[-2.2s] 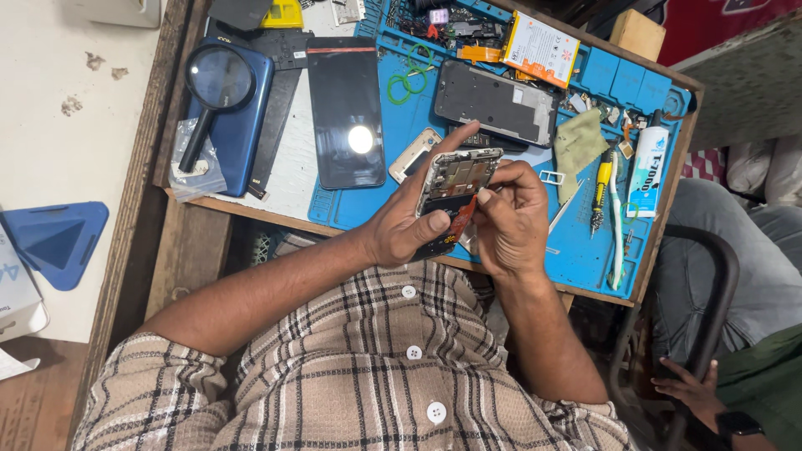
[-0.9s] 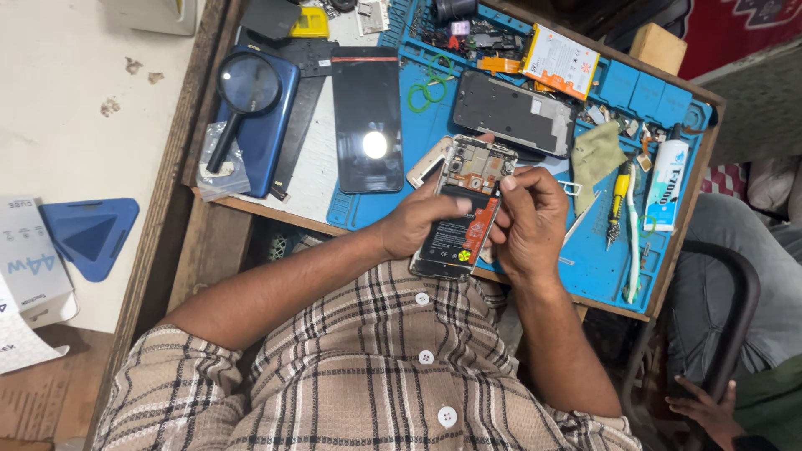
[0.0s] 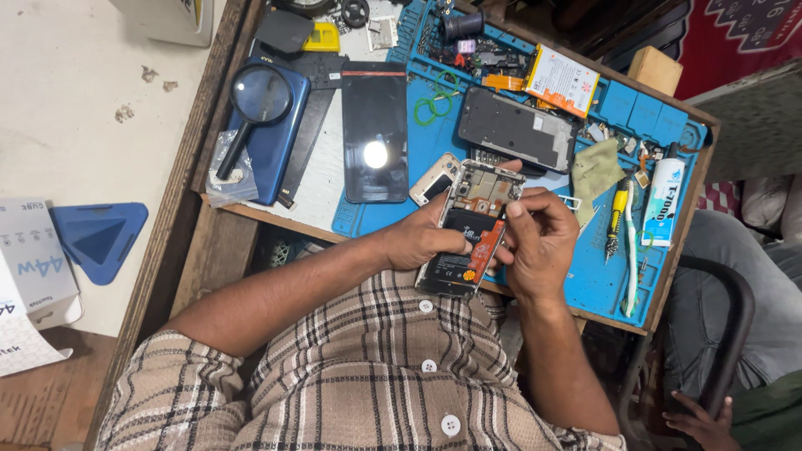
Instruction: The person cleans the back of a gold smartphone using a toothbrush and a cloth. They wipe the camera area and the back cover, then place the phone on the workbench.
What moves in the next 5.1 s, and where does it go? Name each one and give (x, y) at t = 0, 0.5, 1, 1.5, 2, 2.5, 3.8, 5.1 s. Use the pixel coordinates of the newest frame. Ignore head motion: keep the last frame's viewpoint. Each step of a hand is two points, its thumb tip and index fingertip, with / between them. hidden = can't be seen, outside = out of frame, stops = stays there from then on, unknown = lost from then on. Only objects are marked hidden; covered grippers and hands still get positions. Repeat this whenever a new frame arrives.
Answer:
opened white smartphone with exposed battery: (471, 228) (461, 217) (462, 226) (475, 239) (474, 250) (478, 250) (460, 232) (455, 240)
green and white toothbrush: (630, 247) (630, 247) (630, 247) (630, 247) (630, 247) (630, 247) (605, 233) (513, 228)
left hand: (467, 247)/(507, 171) (456, 237)/(497, 178) (455, 255)/(484, 163) (484, 269)/(510, 179) (470, 280)/(509, 241) (474, 280)/(514, 243) (464, 236)/(510, 182) (460, 240)/(503, 188)
right hand: (515, 205)/(516, 211) (542, 254)/(551, 251) (513, 252)/(521, 247) (524, 217)/(544, 188) (501, 208)/(503, 189) (508, 207)/(509, 187) (608, 246)/(619, 227) (513, 242)/(506, 216)

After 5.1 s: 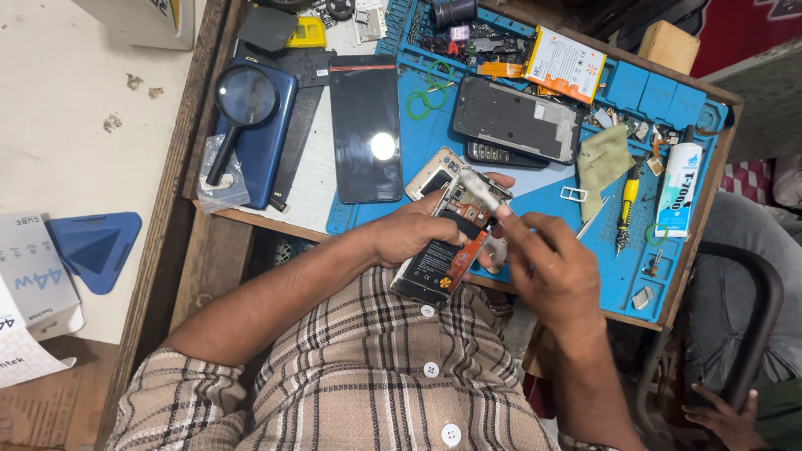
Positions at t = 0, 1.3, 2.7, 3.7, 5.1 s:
opened white smartphone with exposed battery: (452, 241) (458, 237) (349, 129) (500, 203) (504, 207)
gold phone back cover: (440, 179) (440, 179) (440, 179) (640, 209) (477, 219)
green and white toothbrush: (514, 225) (554, 215) (528, 244) (735, 271) (564, 249)
left hand: (457, 240)/(503, 183) (457, 245)/(507, 183) (358, 116)/(371, 69) (508, 246)/(539, 163) (485, 216)/(511, 182)
right hand: (515, 240)/(505, 214) (547, 223)/(559, 201) (474, 276)/(518, 207) (619, 271)/(696, 258) (552, 259)/(585, 227)

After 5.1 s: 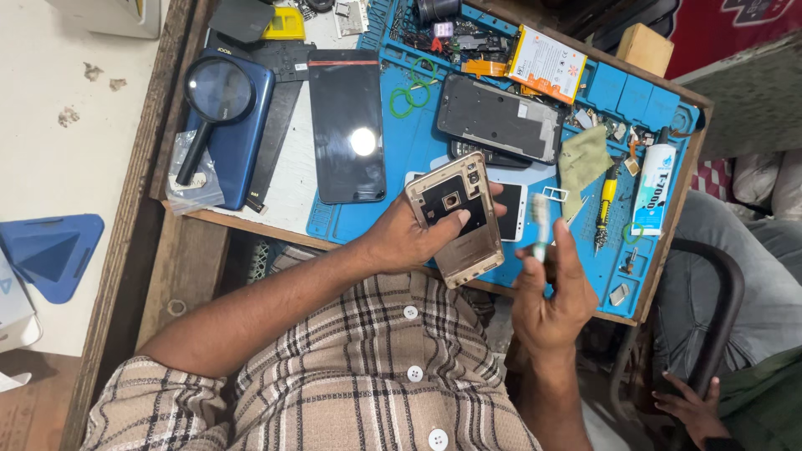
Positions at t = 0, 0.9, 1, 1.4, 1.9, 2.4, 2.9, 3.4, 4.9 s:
gold phone back cover: (456, 219) (456, 221) (461, 223) (454, 224) (453, 228) (458, 228) (458, 228) (454, 229) (413, 202)
green and white toothbrush: (541, 248) (493, 239) (508, 236) (492, 242) (519, 242) (508, 242) stops
left hand: (464, 216)/(489, 182) (460, 224)/(492, 174) (461, 226)/(491, 175) (459, 226)/(488, 173) (459, 225)/(483, 195) (458, 231)/(489, 192) (460, 233)/(491, 196) (459, 233)/(488, 203) (436, 168)/(459, 196)
right hand: (530, 258)/(561, 226) (488, 247)/(494, 226) (497, 244)/(500, 225) (489, 252)/(498, 231) (515, 254)/(528, 231) (502, 258)/(503, 234) (502, 260)/(503, 235) (503, 264)/(501, 240) (504, 262)/(514, 228)

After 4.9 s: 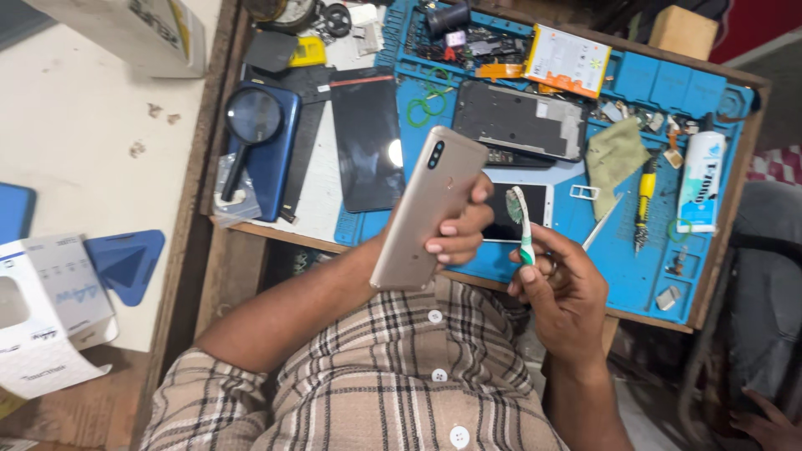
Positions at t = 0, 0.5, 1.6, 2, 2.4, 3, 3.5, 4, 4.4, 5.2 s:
gold phone back cover: (429, 209) (425, 221) (439, 230) (448, 220) (468, 221) (458, 219) (458, 212) (459, 218) stops
green and white toothbrush: (526, 247) (546, 242) (505, 229) (572, 230) (541, 243) (553, 236) (567, 222) (521, 252) stops
pale green cloth: (614, 159) (614, 159) (614, 159) (614, 159) (614, 159) (614, 159) (614, 159) (634, 159) (531, 224) (502, 215)
left hand: (450, 175)/(474, 201) (433, 185)/(472, 222) (437, 170)/(490, 219) (451, 167)/(491, 198) (480, 196)/(471, 174) (471, 194)/(454, 162) (471, 186)/(461, 141) (473, 193)/(471, 152) (473, 195)/(470, 154) (479, 197)/(466, 159)
right hand: (526, 267)/(536, 231) (539, 257)/(556, 220) (507, 243)/(505, 218) (573, 241)/(590, 214) (546, 253)/(557, 236) (563, 249)/(573, 231) (575, 221)/(583, 214) (656, 188)/(667, 189) (531, 209)/(538, 202) (615, 254)/(592, 229)

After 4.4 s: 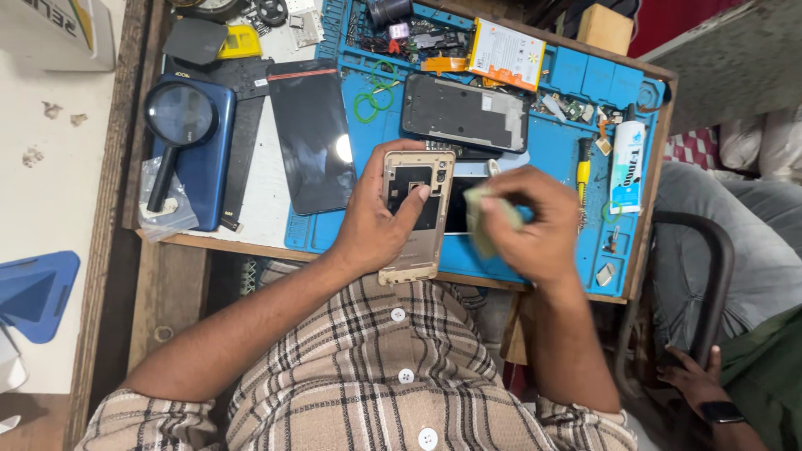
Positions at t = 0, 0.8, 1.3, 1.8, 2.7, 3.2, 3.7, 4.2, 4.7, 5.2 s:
pale green cloth: (484, 215) (454, 208) stops
thin metal tweezers: (547, 199) (547, 199) (543, 226) (623, 222) (489, 241) (491, 242) (488, 242) (497, 232) (500, 237) (482, 250)
left hand: (425, 190)/(419, 148) (431, 191)/(415, 153) (431, 192)/(414, 152) (433, 199)/(410, 150) (441, 200)/(420, 160) (442, 204)/(424, 164) (441, 204)/(422, 163) (445, 210)/(421, 163) stops
right hand: (483, 201)/(488, 193) (560, 237)/(538, 215) (570, 222)/(554, 206) (579, 189)/(589, 179) (463, 223)/(476, 220) (459, 220)/(477, 221) (463, 217)/(474, 218) (468, 215)/(478, 214) (474, 219)/(485, 219) (457, 217)/(468, 221)

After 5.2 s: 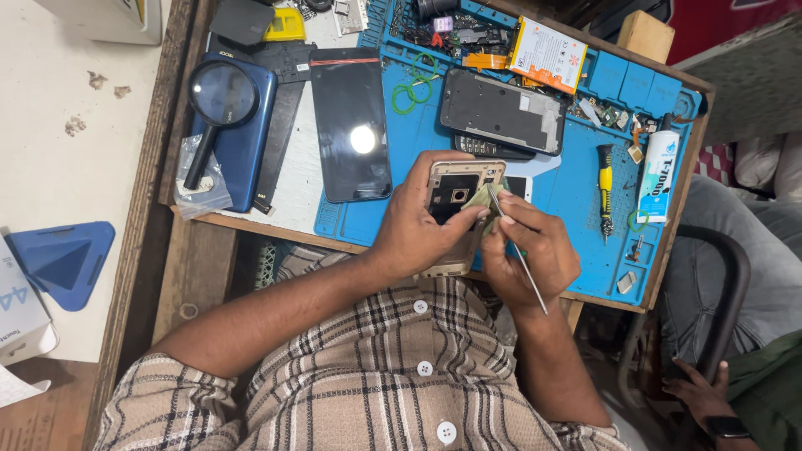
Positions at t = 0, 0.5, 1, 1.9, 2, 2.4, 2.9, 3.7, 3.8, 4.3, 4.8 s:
thin metal tweezers: (518, 251) (548, 227) (557, 238) (544, 233) (537, 241) (546, 241) (555, 224) (556, 225) (549, 231) (537, 243) (532, 249)
left hand: (482, 210)/(463, 159) (481, 208)/(459, 159) (482, 214)/(463, 162) (482, 210)/(462, 159) (482, 210)/(463, 158) (480, 215)/(464, 164) (469, 198)/(455, 153) (467, 198)/(455, 155) (469, 199)/(458, 155) (470, 206)/(462, 157) (470, 208)/(463, 161)
right hand: (493, 215)/(505, 221) (511, 205)/(519, 206) (513, 209)/(526, 211) (509, 209)/(522, 212) (502, 209)/(517, 215) (507, 215)/(521, 216) (522, 208)/(536, 208) (523, 208)/(537, 206) (516, 209)/(532, 209) (504, 215)/(520, 218) (499, 219)/(516, 223)

